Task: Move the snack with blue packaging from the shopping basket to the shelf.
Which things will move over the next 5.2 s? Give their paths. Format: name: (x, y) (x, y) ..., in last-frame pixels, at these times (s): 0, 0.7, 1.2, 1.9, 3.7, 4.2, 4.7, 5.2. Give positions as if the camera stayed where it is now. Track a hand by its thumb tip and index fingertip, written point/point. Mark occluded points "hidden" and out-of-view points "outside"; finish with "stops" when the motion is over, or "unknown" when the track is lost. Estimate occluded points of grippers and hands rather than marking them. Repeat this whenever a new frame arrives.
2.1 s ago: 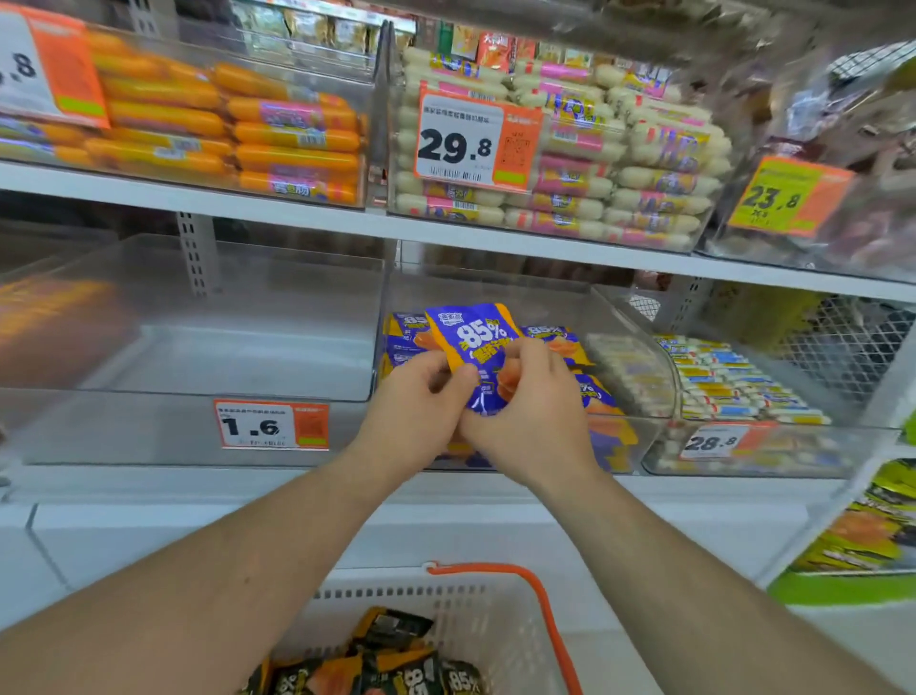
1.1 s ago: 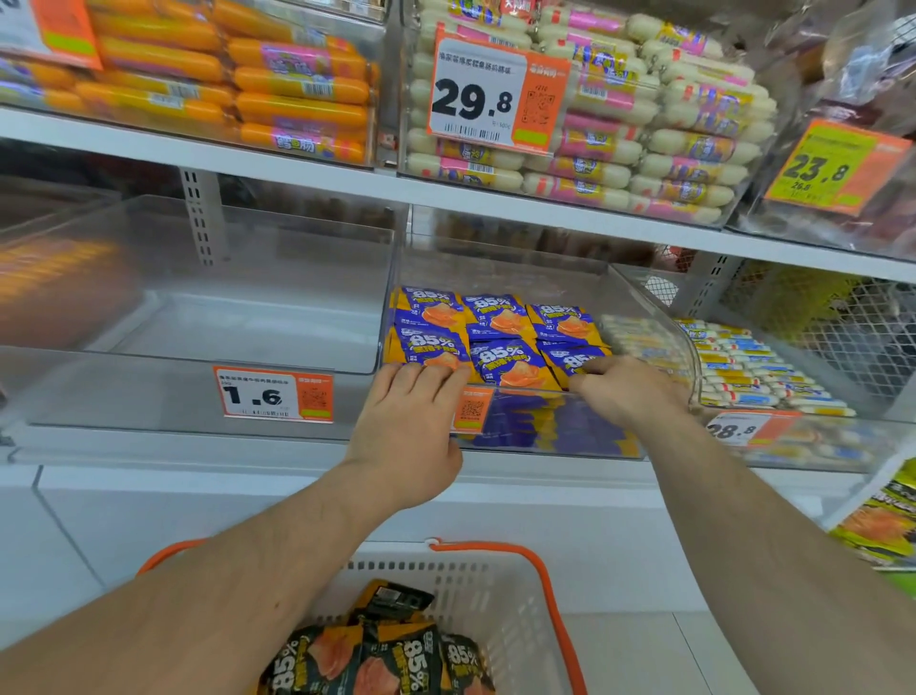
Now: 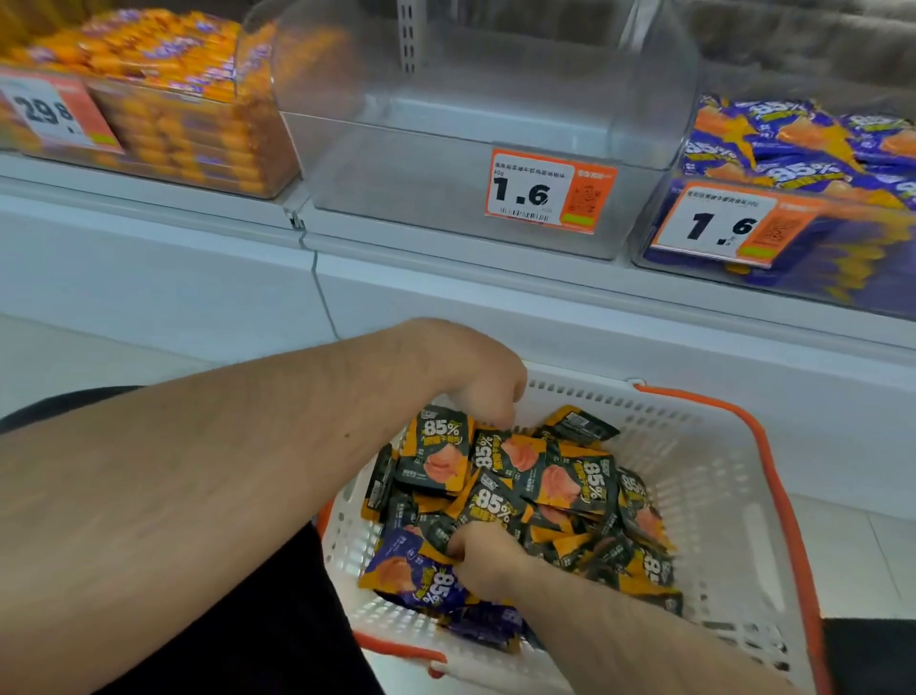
blue snack packet: (414, 576) (647, 316) (790, 64) (710, 94) (710, 102) stops
blue snack packet: (484, 625) hidden hidden hidden (476, 599) (492, 518) (610, 327) (743, 116)
left hand: (510, 414)/(493, 405) (617, 321)/(583, 315) (737, 85)/(705, 114) (682, 184)/(648, 165) (523, 447)/(509, 438) (516, 433)/(502, 418) (595, 303)/(579, 306) (702, 154)/(715, 159)
right hand: (468, 563)/(462, 574) (665, 231)/(675, 218) (790, 142)/(813, 95) (724, 127)/(727, 129) (513, 618)/(496, 606) (512, 489)/(518, 501) (650, 285)/(670, 265) (736, 201)/(775, 145)

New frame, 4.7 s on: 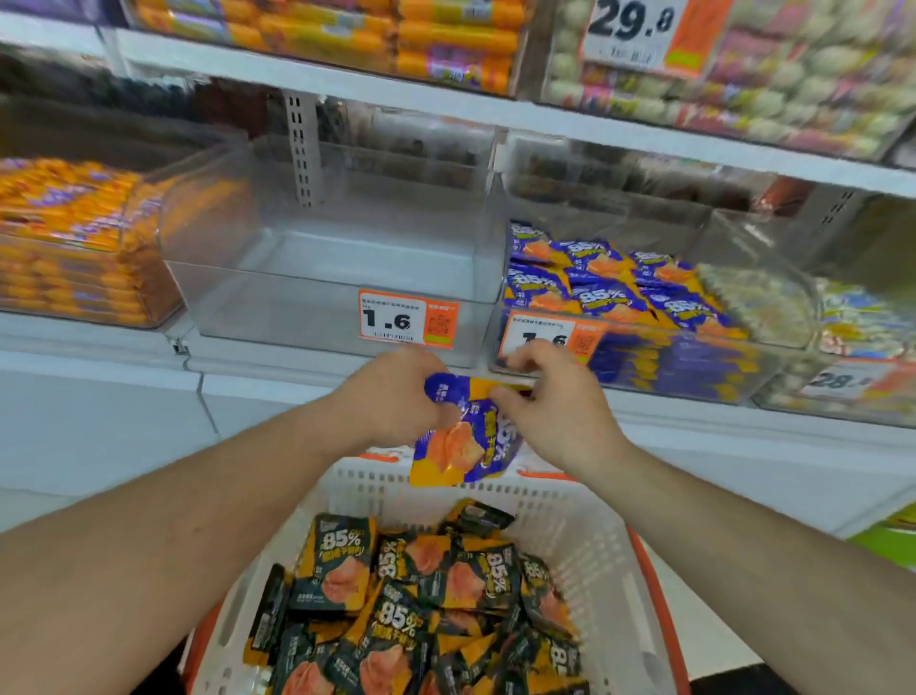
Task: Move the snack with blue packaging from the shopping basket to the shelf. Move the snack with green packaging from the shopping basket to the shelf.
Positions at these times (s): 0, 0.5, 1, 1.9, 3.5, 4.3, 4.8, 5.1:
blue snack packet: (465, 430) (518, 283) (623, 246) (591, 258) (597, 254) stops
green snack packet: hidden hidden hidden hidden hidden (457, 440) (397, 343) (345, 222)
left hand: (452, 410)/(436, 415) (506, 298)/(514, 303) (528, 297)/(512, 222) (527, 314)/(512, 246) (395, 567)/(393, 565) (412, 420)/(409, 396) (366, 271)/(372, 252) (233, 233)/(210, 178)
right hand: (495, 391)/(506, 375) (538, 329)/(551, 293) (656, 250)/(649, 230) (630, 255)/(632, 249) (463, 688)/(440, 667) (505, 447)/(526, 432) (446, 344)/(423, 309) (361, 225)/(365, 205)

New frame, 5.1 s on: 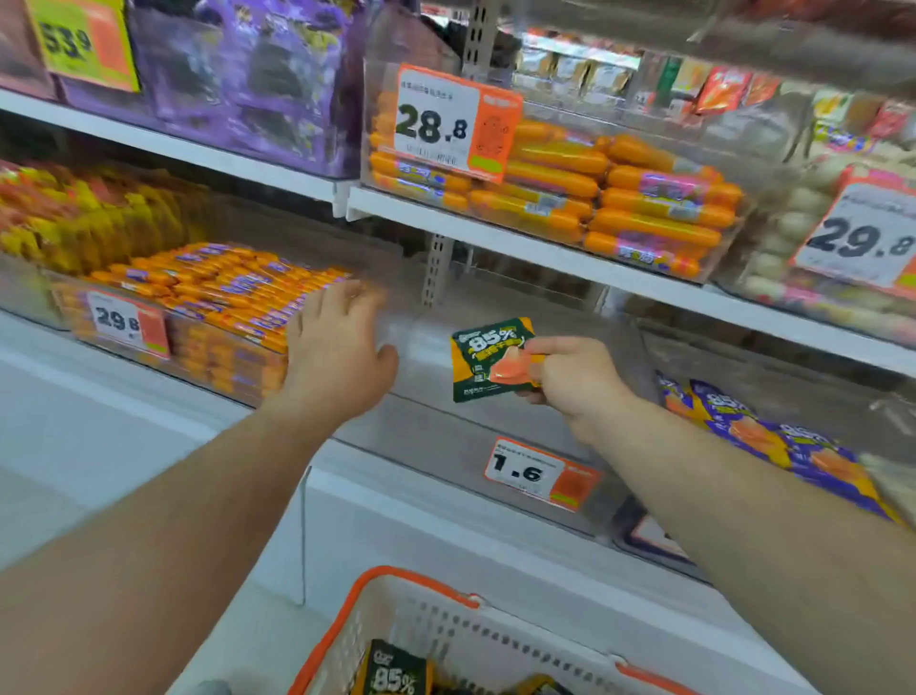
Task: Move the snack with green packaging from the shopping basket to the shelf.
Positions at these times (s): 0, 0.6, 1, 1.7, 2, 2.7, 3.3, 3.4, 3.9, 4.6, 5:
green snack packet: (494, 360) (425, 358) stops
green snack packet: (394, 674) (394, 674) (394, 674) (394, 674) (394, 674) outside (457, 467) (456, 435) (496, 390) (482, 374) (477, 373)
left hand: (388, 353)/(381, 301) (359, 363)/(358, 328) (358, 362)/(359, 324) (430, 567)/(428, 564) (423, 623)/(410, 611) (413, 604)/(406, 593) (436, 435)/(434, 424) (432, 396)/(430, 383) (406, 375)/(396, 397) (417, 381)/(403, 410) (435, 380)/(432, 384)
right hand: (509, 365)/(521, 351) (433, 380)/(433, 373) (424, 388)/(442, 378) (476, 421)/(482, 431) (469, 666)/(474, 688) outside/(419, 694) (494, 452)/(500, 429) (488, 422)/(494, 395) (505, 398)/(516, 399) (466, 391)/(477, 375) (473, 383)/(485, 390)

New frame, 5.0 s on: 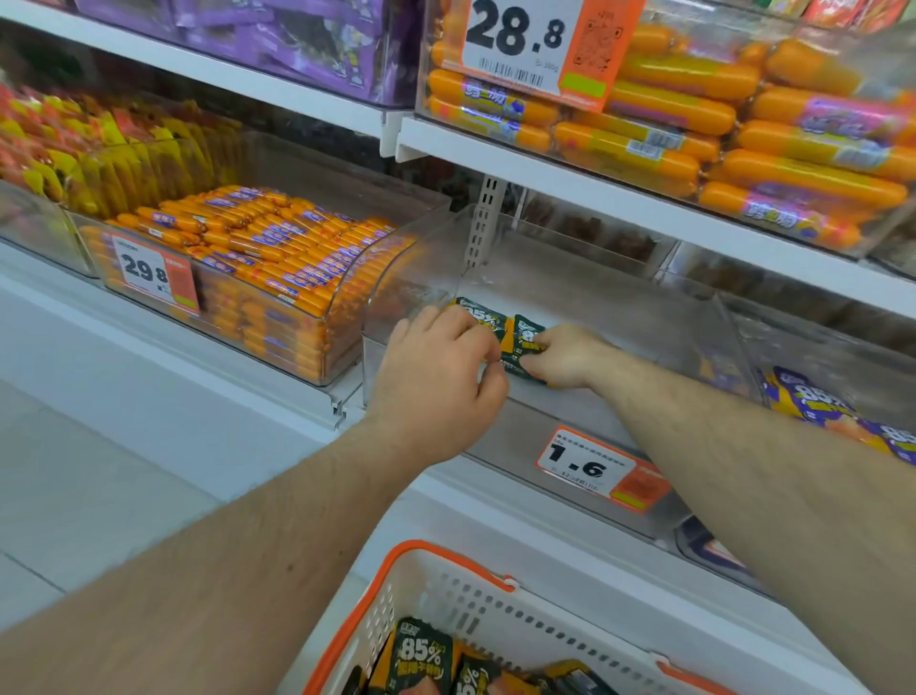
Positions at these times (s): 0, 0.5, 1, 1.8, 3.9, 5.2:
green snack packet: (418, 661) (418, 661) (410, 683) (473, 581) (602, 373) (603, 375)
left hand: (491, 358)/(485, 360) (448, 587)/(423, 595) (446, 589)/(434, 584) (477, 535)/(464, 500) (505, 414)/(510, 387) (472, 626)/(462, 611)
right hand: (523, 357)/(535, 365) (494, 548)/(499, 565) (424, 682)/outside (514, 562)/(514, 552) (558, 427)/(579, 411) outside/(462, 694)

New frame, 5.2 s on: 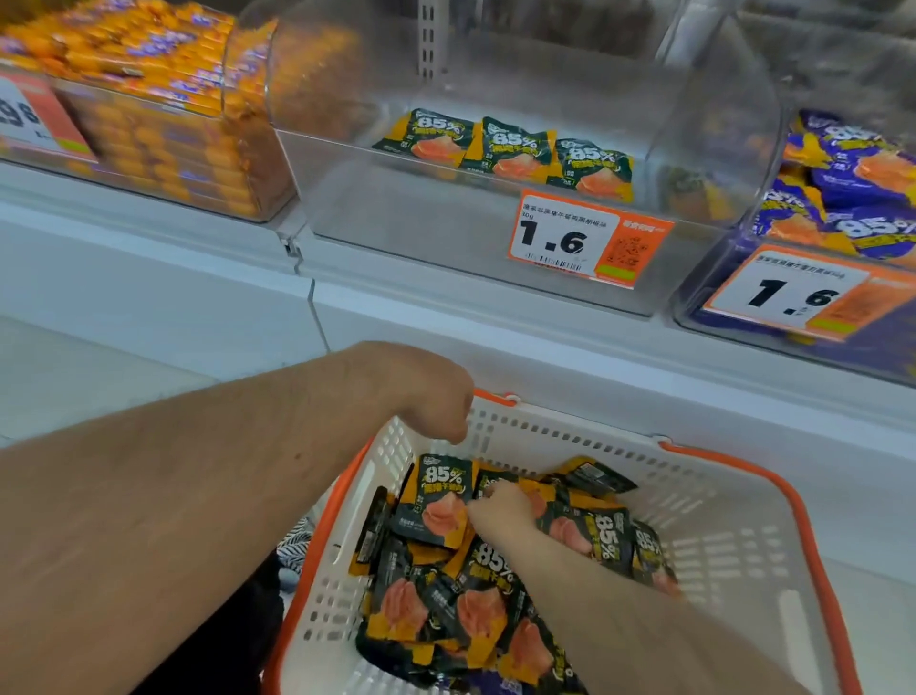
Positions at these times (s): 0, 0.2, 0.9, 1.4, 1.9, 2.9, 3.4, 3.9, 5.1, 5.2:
green snack packet: (435, 500) (434, 498) (444, 462) (399, 209) (459, 118) (396, 210) (376, 186) stops
green snack packet: (594, 477) (594, 477) (594, 477) (594, 477) (594, 477) (594, 477) (594, 477) hidden (490, 321) (494, 262)
left hand: (467, 428)/(459, 421) (465, 427)/(456, 420) (458, 379)/(439, 374) (444, 172)/(436, 118) (312, 140)/(344, 110) (344, 144)/(365, 130) (434, 397)/(441, 396) (478, 406)/(477, 407) (442, 317)/(451, 295) (438, 272)/(440, 245)
right hand: (467, 501)/(482, 497) (446, 502)/(470, 498) (481, 454)/(481, 448) (498, 265)/(483, 234) (513, 117)/(502, 113) (431, 158)/(433, 171) (515, 370)/(507, 380) (584, 520)/(575, 488) (513, 228)/(516, 282) (511, 205)/(528, 261)

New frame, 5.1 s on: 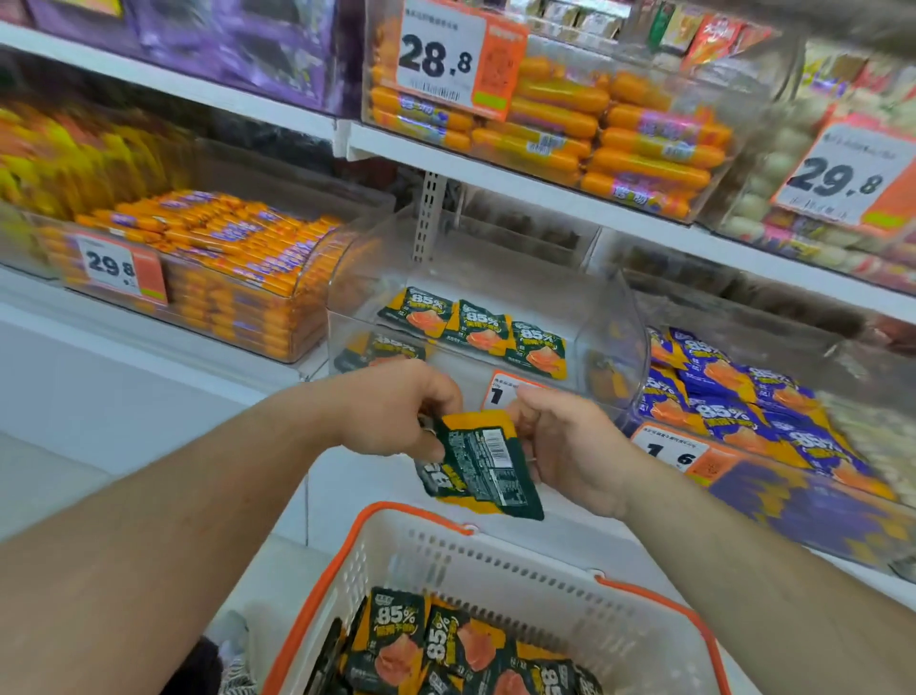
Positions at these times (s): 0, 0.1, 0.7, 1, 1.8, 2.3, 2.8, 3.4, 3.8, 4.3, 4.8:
green snack packet: (481, 463) (487, 427) (514, 306) (471, 367) (456, 381) (453, 381) (460, 386) (460, 386) (460, 386) (460, 386) hidden
green snack packet: hidden hidden hidden hidden hidden hidden hidden outside (509, 689) (482, 592) (485, 349)
left hand: (437, 455)/(448, 440) (440, 424)/(448, 409) (397, 364)/(419, 309) (401, 375)/(418, 315) (410, 385)/(416, 319) (411, 387)/(418, 317) (428, 391)/(437, 362) (443, 564)/(441, 554) (455, 560)/(451, 550) (481, 542)/(471, 498) (449, 367)/(471, 361)
right hand: (493, 402)/(493, 436) (492, 387)/(501, 422) (522, 317)/(534, 298) (487, 362)/(488, 358) (466, 375)/(457, 370) (462, 368)/(451, 368) (498, 340)/(490, 340) outside/(520, 631) outside/(530, 633) (507, 645)/(477, 507) (549, 388)/(570, 330)

